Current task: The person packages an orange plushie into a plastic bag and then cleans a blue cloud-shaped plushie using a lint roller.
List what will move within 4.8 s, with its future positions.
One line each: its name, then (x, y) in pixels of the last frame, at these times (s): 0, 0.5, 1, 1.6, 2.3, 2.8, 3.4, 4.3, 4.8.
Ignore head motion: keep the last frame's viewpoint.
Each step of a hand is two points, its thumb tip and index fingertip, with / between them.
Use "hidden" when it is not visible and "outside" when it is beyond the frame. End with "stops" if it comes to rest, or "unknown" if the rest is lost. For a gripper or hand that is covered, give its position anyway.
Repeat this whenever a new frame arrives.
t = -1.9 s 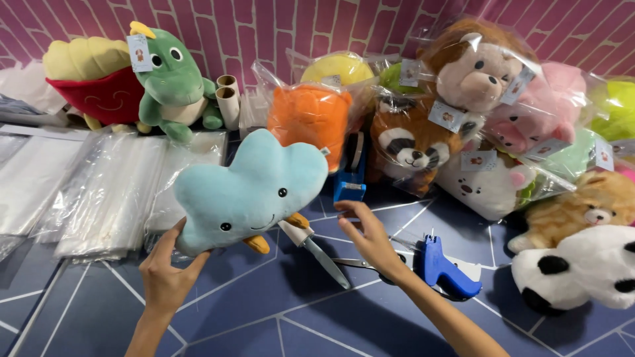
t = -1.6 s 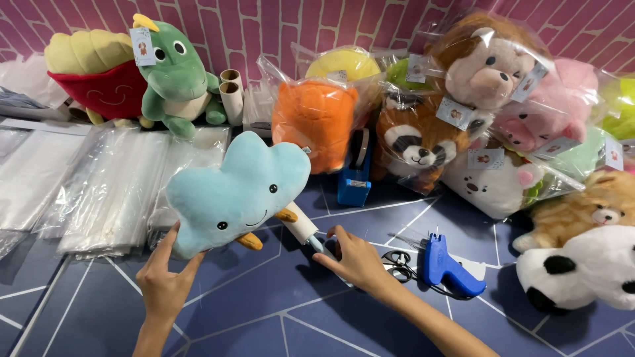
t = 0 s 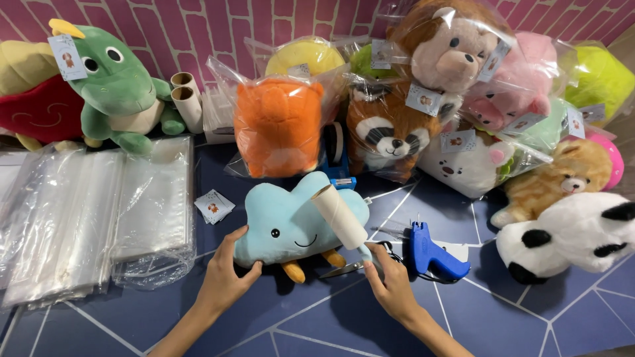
lint roller with light blue handle: (345, 226) (305, 264) (307, 267) (347, 228) (351, 225) (352, 223) (342, 238) (380, 232) (382, 233)
left hand: (259, 263)/(247, 229) (261, 273)/(242, 240) (268, 280)/(246, 250) (271, 282)/(249, 250) (269, 280)/(248, 250) (268, 277)/(251, 253) (270, 280)/(254, 254) stops
right hand: (365, 262)/(361, 249) (338, 295)/(336, 278) (338, 294)/(335, 277) (362, 271)/(359, 258) (365, 270)/(363, 264) (366, 273)/(366, 267) (360, 278)/(360, 270) (388, 273)/(388, 269) (389, 276)/(388, 271)

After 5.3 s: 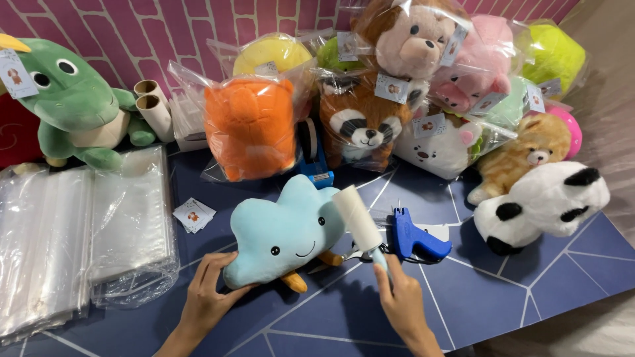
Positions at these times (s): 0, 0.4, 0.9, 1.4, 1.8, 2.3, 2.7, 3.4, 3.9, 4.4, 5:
lint roller with light blue handle: (362, 229) (366, 223) (359, 222) (342, 227) (351, 213) (343, 213) (356, 212) (353, 222) (335, 220) (316, 231) (340, 209)
left hand: (254, 284)/(235, 256) (252, 283)/(234, 255) (253, 281)/(233, 252) (251, 281)/(234, 254) (251, 281)/(233, 253) (251, 281)/(232, 252) (256, 284)/(232, 255) (254, 282)/(230, 251) (248, 281)/(220, 250) (251, 284)/(222, 250) (248, 283)/(227, 253)
right hand: (377, 268)/(375, 262) (374, 264)/(374, 262) (369, 263)/(364, 261) (358, 266)/(356, 261) (362, 252)/(358, 249) (356, 253)/(350, 252) (362, 253)/(359, 257) (360, 261)/(356, 265) (350, 264)/(351, 267) (337, 273)/(339, 273) (350, 245)/(344, 252)

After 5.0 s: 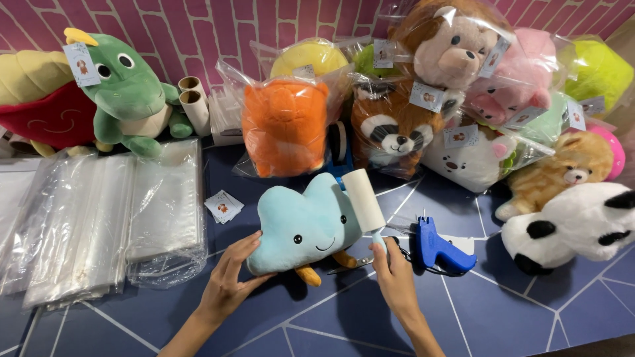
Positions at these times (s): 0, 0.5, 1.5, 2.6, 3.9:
lint roller with light blue handle: (367, 212) (376, 226) (340, 250) (329, 256) (340, 243)
right hand: (375, 248)/(367, 255) (380, 265)/(375, 274) (360, 287)/(366, 285) (349, 294)/(356, 290) (361, 285)/(365, 286)

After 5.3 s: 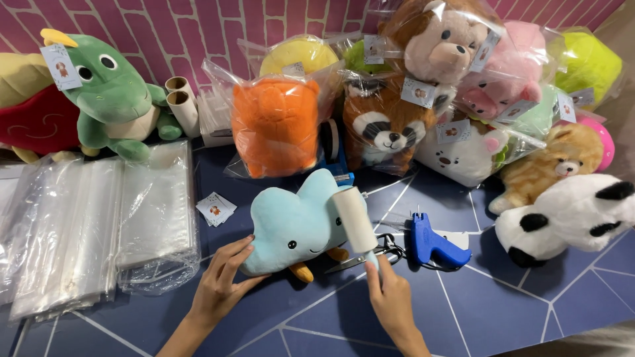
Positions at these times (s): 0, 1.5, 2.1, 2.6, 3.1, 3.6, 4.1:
lint roller with light blue handle: (358, 231) (320, 267) (340, 247) (370, 228) (387, 221) (382, 223) (335, 247)
right hand: (367, 268)/(370, 272) (344, 297)/(347, 296) (358, 286)/(360, 284) (379, 271)/(377, 271) (393, 260)/(391, 271) (388, 263)/(382, 271) (351, 287)/(352, 287)

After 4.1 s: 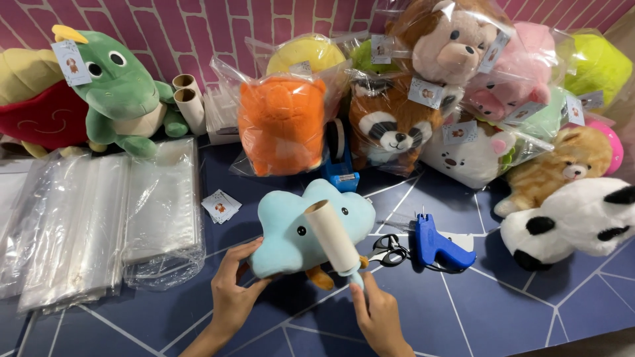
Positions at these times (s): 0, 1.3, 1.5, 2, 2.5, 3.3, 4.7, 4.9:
blue cloud plushie: (310, 228) (308, 219) stops
lint roller with light blue handle: (338, 247) (345, 232) (349, 230) (354, 232) (328, 247) (355, 218) (310, 246) (329, 218)
left hand: (277, 274)/(259, 246) (252, 259)/(260, 249) (253, 261)/(259, 247) stops
right hand: (354, 287)/(356, 287) (360, 271)/(361, 268) (362, 268)/(363, 271) (361, 272)/(361, 275) (352, 280)/(354, 273) (368, 254)/(370, 260) (340, 276)/(342, 268) (346, 258)/(349, 255)

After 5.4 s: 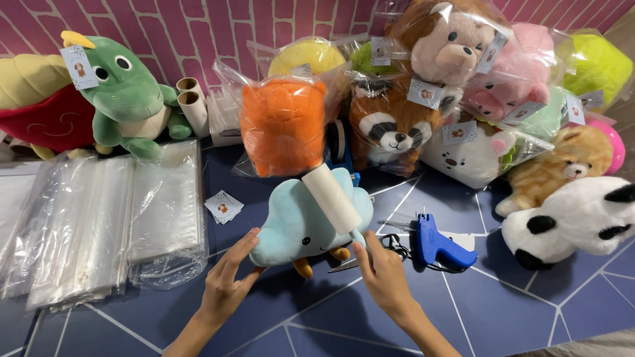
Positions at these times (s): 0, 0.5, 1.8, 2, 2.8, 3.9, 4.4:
lint roller with light blue handle: (337, 208) (341, 216) (366, 221) (378, 225) (327, 257) (309, 267) (310, 260)
left hand: (264, 262)/(255, 241) (261, 260)/(254, 238) (267, 269)/(258, 248) (273, 275)/(262, 258) (277, 274)/(253, 259) (271, 262)/(254, 244) (272, 262)/(254, 240)
right hand: (353, 249)/(355, 252) (353, 252)/(353, 255) (374, 257)/(372, 264) (382, 262)/(376, 266) (352, 290)/(358, 292) (338, 296)/(345, 295) (339, 291)/(346, 288)

